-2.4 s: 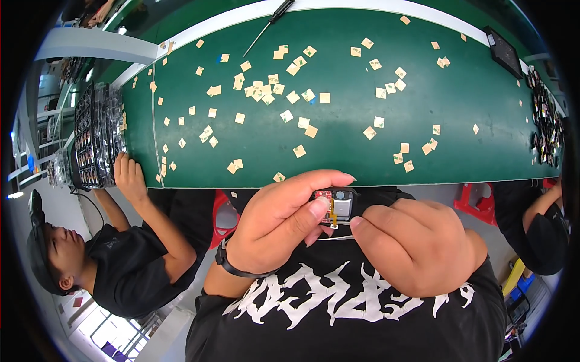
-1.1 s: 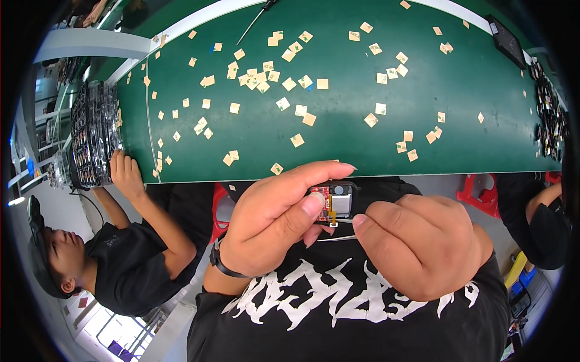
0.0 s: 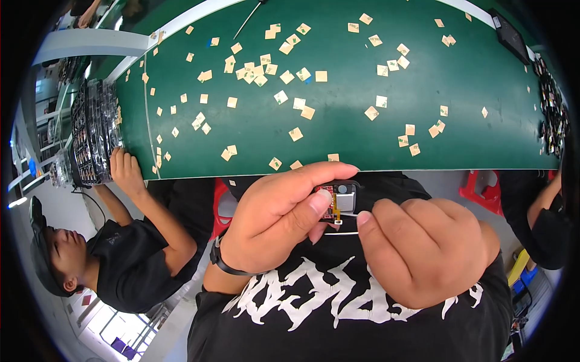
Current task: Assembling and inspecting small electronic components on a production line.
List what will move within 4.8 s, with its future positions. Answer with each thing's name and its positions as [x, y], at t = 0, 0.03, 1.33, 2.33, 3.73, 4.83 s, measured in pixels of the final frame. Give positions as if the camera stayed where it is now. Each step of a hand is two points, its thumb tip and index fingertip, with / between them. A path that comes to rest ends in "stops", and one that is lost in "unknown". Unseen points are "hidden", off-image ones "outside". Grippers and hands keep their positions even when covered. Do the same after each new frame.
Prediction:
small black electronic module: [337, 201] [336, 201] [327, 204] [304, 224] [161, 146] [126, 138]
metal tweezers: [353, 224] [354, 223] [355, 226] [339, 238] [469, 113] hidden
left hand: [320, 192]/[345, 171] [321, 193]/[346, 171] [324, 205]/[337, 172] [297, 228]/[318, 183] [170, 152]/[166, 143] [232, 125]/[225, 104]
right hand: [379, 232]/[378, 219] [381, 230]/[378, 218] [385, 234]/[378, 219] [366, 240]/[357, 225] [470, 125]/[475, 116] [496, 107]/[507, 98]

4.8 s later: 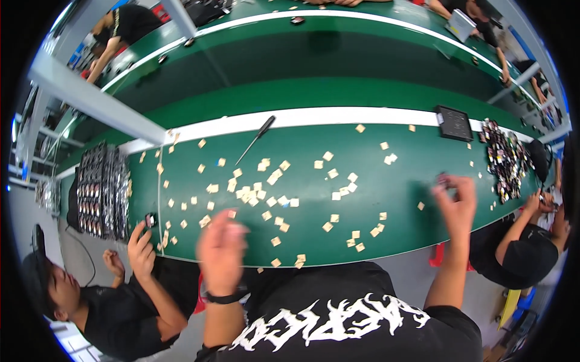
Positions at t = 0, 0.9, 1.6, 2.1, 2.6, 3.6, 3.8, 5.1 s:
small black electronic module: [443, 180] [270, 228] stops
left hand: [231, 229]/[226, 213] [267, 234]/[266, 221] [263, 233]/[268, 217] [264, 235]/[267, 218] stops
right hand: [435, 194]/[444, 184] [286, 247]/[294, 243] [289, 243]/[297, 237] [280, 239]/[283, 222] [285, 240]/[288, 232] [284, 235]/[287, 227] [279, 235]/[281, 227] [273, 236]/[276, 234]

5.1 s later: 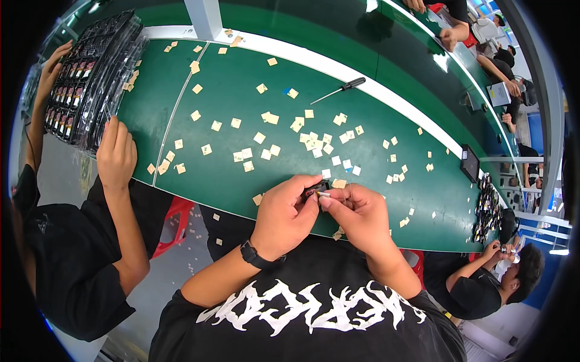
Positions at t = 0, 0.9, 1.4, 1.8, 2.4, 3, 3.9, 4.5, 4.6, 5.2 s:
small black electronic module: [317, 190] [314, 191] [313, 190] [313, 188] [308, 184] [315, 187] [323, 197] [313, 195] [317, 196] [148, 140]
metal tweezers: hidden [343, 204] [339, 204] [345, 195] [324, 212] [350, 203] [337, 189] [357, 185] [377, 190] [455, 223]
tan square adhesive backing: hidden [336, 192] [326, 193] [336, 181] [314, 205] [340, 197] hidden hidden hidden hidden
left hand: [312, 198]/[318, 179] [315, 195]/[317, 183] [311, 199]/[318, 179] [308, 197]/[316, 176] [306, 197]/[311, 174] [304, 193]/[311, 167] [307, 205]/[319, 178] [312, 195]/[313, 178] [314, 195]/[316, 180] [145, 137]/[140, 128]
right hand: [325, 199]/[326, 198] [328, 203]/[335, 203] [327, 198]/[328, 197] [322, 193]/[323, 198] [317, 204]/[318, 184] [338, 205]/[333, 185] [323, 194]/[329, 187] [357, 193]/[353, 192] [379, 195]/[373, 194] [453, 220]/[451, 222]

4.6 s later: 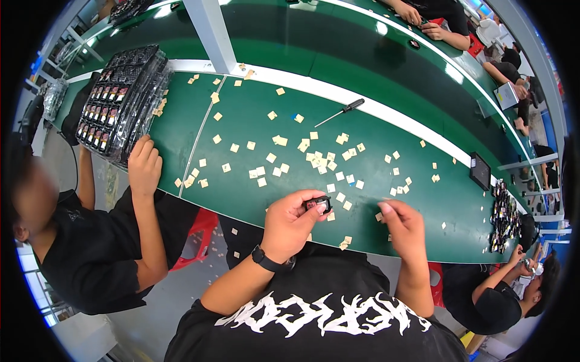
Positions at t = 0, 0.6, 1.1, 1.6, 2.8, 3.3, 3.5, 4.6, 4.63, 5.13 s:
small black electronic module: [318, 205] [176, 159] [178, 160] [180, 161] hidden hidden hidden hidden hidden hidden
metal tweezers: [382, 203] [470, 234] [489, 191] hidden [339, 215] [324, 212] [321, 211] [328, 211] [328, 211] [331, 204]
left hand: [321, 208]/[323, 195] [173, 156]/[169, 148] [166, 154]/[159, 149] [234, 185]/[228, 174] [299, 209]/[310, 190] [302, 213]/[315, 190] [301, 212]/[313, 190] [301, 212]/[312, 192] [301, 213]/[312, 192] [301, 211]/[309, 188]
right hand: [384, 208]/[379, 207] [467, 231]/[466, 234] [487, 196]/[491, 194] [489, 200]/[490, 203] [332, 220]/[344, 227] [328, 217]/[330, 212] [326, 215]/[328, 210] [312, 212]/[311, 213] [311, 212]/[311, 213] [311, 205]/[307, 206]

